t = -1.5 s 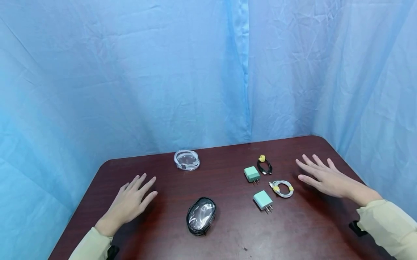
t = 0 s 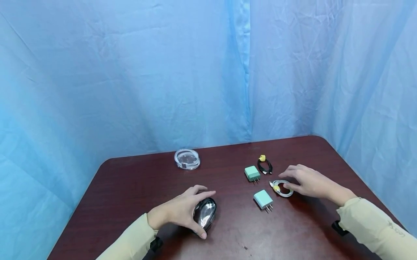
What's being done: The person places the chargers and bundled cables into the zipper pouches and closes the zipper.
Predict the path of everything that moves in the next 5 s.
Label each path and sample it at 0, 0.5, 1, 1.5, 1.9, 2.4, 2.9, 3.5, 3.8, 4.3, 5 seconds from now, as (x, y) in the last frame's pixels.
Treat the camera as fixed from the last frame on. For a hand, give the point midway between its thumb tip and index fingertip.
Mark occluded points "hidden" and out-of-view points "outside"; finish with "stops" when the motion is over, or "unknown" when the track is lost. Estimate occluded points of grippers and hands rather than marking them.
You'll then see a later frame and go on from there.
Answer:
black-rimmed clear zipper pouch: (203, 215) (204, 216) (212, 205) (215, 203) (217, 200) (216, 197) (231, 187) (227, 186) (224, 190) stops
left hand: (214, 211) (213, 212) (220, 200) (220, 200) (219, 200) (209, 188) (222, 191) (221, 181) (227, 186) (227, 189) (231, 188)
right hand: (284, 181) (277, 182) (269, 182) (268, 184) (268, 184) (266, 184) (252, 181) (245, 188) (241, 195) stops

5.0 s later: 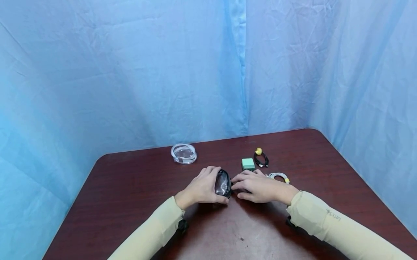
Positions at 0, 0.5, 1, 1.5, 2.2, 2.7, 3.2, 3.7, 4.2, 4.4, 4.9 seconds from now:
black-rimmed clear zipper pouch: (222, 185) (221, 186) (219, 188) (218, 188) (220, 192) stops
left hand: (228, 182) (222, 176) (212, 182) (210, 183) (212, 185) (212, 187) (215, 183) stops
right hand: (238, 191) (239, 192) (239, 191) (239, 191) (241, 195) (241, 198) (242, 195) (249, 182) (271, 172) (275, 175) (277, 178)

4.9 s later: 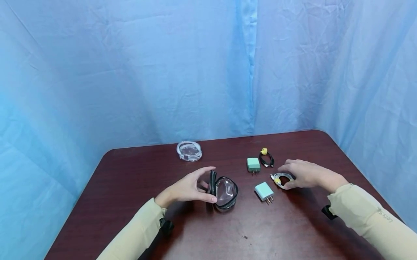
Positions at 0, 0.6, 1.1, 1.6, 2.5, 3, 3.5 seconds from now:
coiled white cable with yellow ties: (283, 181) (283, 181) (281, 181) (285, 184) (282, 179) (269, 179) (254, 182)
right hand: (283, 179) (288, 179) (287, 179) (290, 180) (287, 174) (274, 172) (260, 176)

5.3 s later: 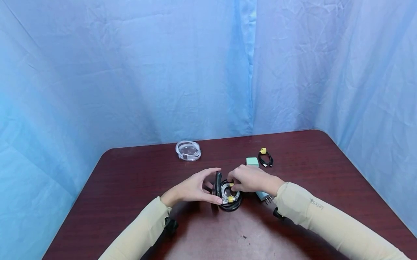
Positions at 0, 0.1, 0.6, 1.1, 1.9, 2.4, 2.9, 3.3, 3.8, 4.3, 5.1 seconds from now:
mint green charger: (262, 195) (262, 195) (262, 195) (262, 195) (262, 195) (262, 195) (262, 190) (261, 191) (252, 185) (240, 188) (232, 189)
right hand: (233, 186) (233, 186) (233, 190) (233, 193) (241, 185) (265, 189) (266, 191) (264, 190) (255, 184) (243, 186) (236, 190)

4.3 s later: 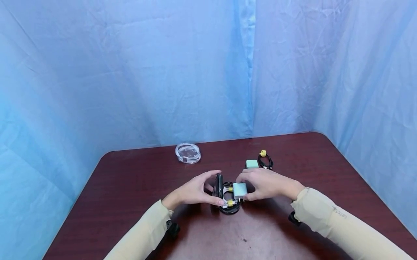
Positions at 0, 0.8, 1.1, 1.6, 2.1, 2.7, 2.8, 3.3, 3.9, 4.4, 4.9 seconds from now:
mint green charger: (240, 190) (231, 192) stops
left hand: (226, 184) (226, 184) (225, 184) (229, 185) (231, 184) (226, 182) (225, 182) (225, 187) (228, 189) (229, 191) (231, 193)
right hand: (243, 189) (236, 192) (236, 193) (237, 192) (240, 193) (240, 180) (239, 179) (238, 182) (238, 184) stops

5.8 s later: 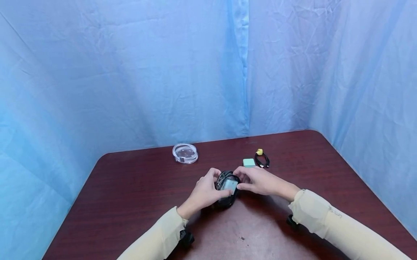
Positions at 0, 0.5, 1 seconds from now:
black-rimmed clear zipper pouch: (227, 188) (223, 181) (221, 179)

